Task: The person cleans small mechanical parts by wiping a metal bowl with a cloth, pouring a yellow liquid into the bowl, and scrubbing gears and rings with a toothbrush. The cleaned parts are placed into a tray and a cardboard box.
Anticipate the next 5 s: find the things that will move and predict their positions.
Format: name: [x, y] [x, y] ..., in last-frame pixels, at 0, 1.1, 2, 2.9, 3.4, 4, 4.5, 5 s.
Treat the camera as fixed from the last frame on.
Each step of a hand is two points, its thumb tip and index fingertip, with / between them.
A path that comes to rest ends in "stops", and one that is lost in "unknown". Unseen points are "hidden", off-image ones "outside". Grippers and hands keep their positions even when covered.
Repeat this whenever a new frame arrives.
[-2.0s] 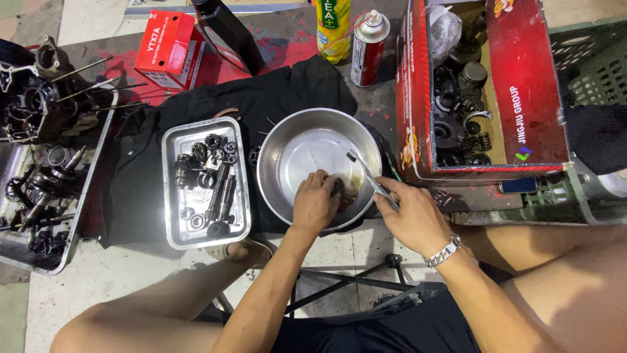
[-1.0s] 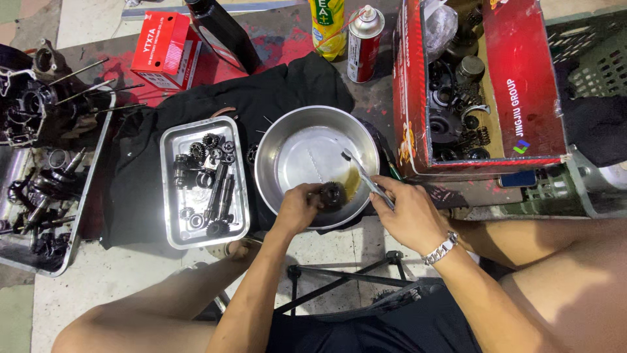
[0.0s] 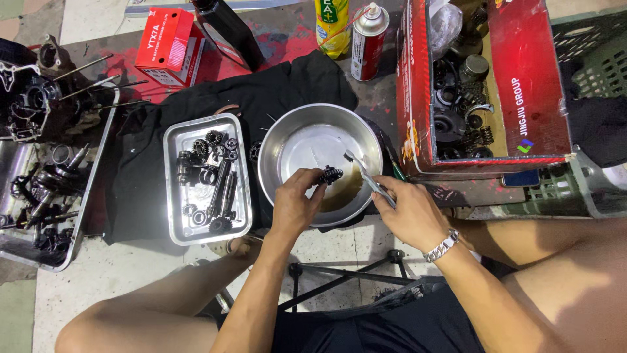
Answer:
thick black gear: [329, 176] [264, 157] [190, 171] [195, 174] [195, 174] [195, 174] [195, 174] hidden
small metal ring: hidden hidden hidden [252, 144] [302, 166] [340, 193] [311, 193] [212, 164]
left hand: [324, 184]/[323, 169] [260, 162]/[253, 154] [203, 173]/[193, 171] [257, 147]/[254, 138] [306, 167]/[306, 165] [340, 196]/[336, 193] [318, 192]/[314, 188] [220, 165]/[211, 163]

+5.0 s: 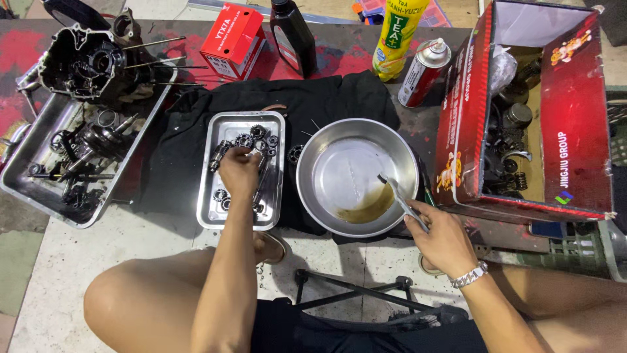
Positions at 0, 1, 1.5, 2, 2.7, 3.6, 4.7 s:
toothbrush: [403, 203] [407, 205] [389, 218] [377, 220] [383, 214] [405, 200] [404, 199]
wide black toothed gear: [296, 154] [331, 175] [355, 205] [358, 200] [358, 200] [368, 205] [367, 200]
left hand: [258, 154]/[250, 151] [327, 182]/[323, 171] [356, 223]/[351, 190] [359, 217]/[354, 188] [356, 216]/[355, 187] [363, 220]/[367, 193] [362, 216]/[371, 189]
right hand: [406, 219]/[410, 201] [411, 218]/[415, 203] [400, 241]/[395, 222] [393, 253]/[388, 226] [414, 243]/[395, 217] [410, 216]/[413, 204] [410, 215]/[412, 204]

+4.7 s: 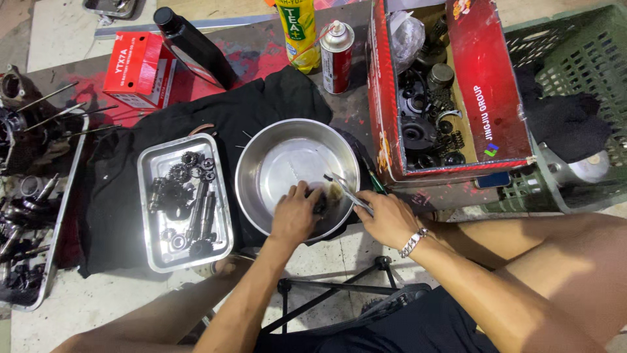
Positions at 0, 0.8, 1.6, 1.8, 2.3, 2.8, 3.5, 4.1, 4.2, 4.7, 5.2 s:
wide black toothed gear: [318, 202] [319, 201] [321, 197] [326, 205] [314, 210] [316, 210] [294, 181] [296, 180] [297, 180] [301, 181] [304, 184]
left hand: [318, 218]/[319, 190] [320, 220]/[323, 192] [322, 213]/[319, 183] [324, 220]/[324, 193] [307, 209]/[305, 200] [311, 206]/[305, 198] [288, 192]/[284, 178] [288, 190]/[288, 177] [289, 190]/[289, 178] [293, 192]/[292, 180] [296, 194]/[295, 181]

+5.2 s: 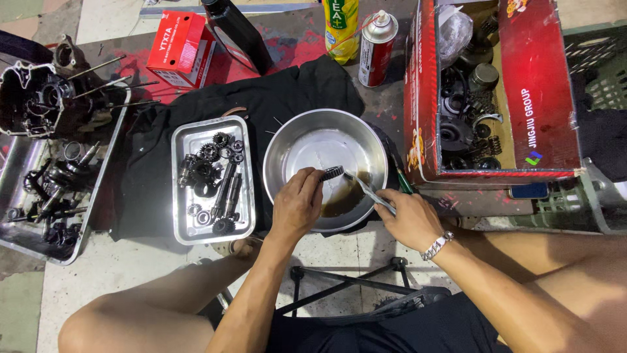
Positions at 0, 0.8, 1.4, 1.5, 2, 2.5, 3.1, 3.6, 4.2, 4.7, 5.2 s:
toothbrush: [370, 193] [369, 193] [369, 194] [369, 194] [367, 194] [367, 195] [362, 180] [358, 182] [365, 184] stops
wide black toothed gear: [331, 174] [216, 168] stops
small black gear: hidden hidden hidden hidden hidden [270, 158] [242, 161] [301, 182] [322, 203] [348, 194] [347, 197]
left hand: [322, 183]/[321, 170] [207, 176]/[209, 176] [190, 176]/[187, 172] [177, 181]/[174, 178] [275, 189]/[266, 181] [273, 188]/[271, 184] [256, 172]/[239, 151] [302, 199]/[301, 171] [327, 205]/[323, 193] [348, 202]/[347, 182] [348, 206]/[345, 192]

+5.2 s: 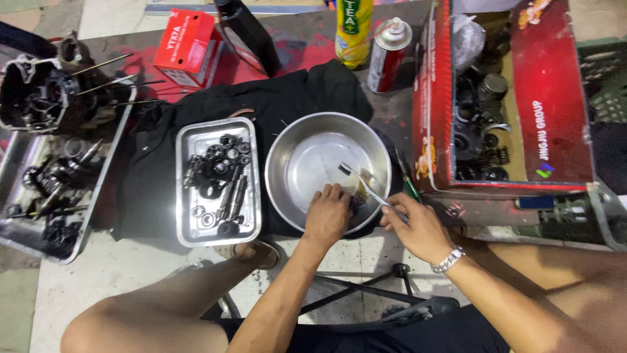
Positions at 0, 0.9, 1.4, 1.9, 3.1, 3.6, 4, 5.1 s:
small black gear: [351, 203] hidden hidden hidden [351, 205] [351, 199] [350, 206] [337, 200]
left hand: [351, 213]/[349, 198] [348, 210]/[354, 196] [343, 207]/[344, 197] [343, 202]/[340, 199] [348, 208]/[347, 196] [351, 213]/[351, 191] [354, 214]/[342, 201] [346, 191]/[337, 203]

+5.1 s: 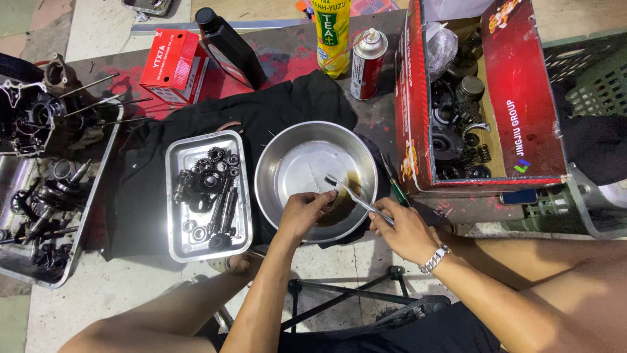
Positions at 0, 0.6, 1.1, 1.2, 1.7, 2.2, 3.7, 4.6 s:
small black gear: [326, 203] [327, 199] [319, 198] [318, 200] [315, 209] [323, 210] [221, 187] hidden
left hand: [334, 194]/[327, 206] [329, 194]/[331, 193] [327, 192]/[323, 196] [331, 198]/[321, 199] [328, 215]/[313, 204] [332, 215]/[320, 205] [236, 190]/[222, 185] [353, 201]/[349, 200]

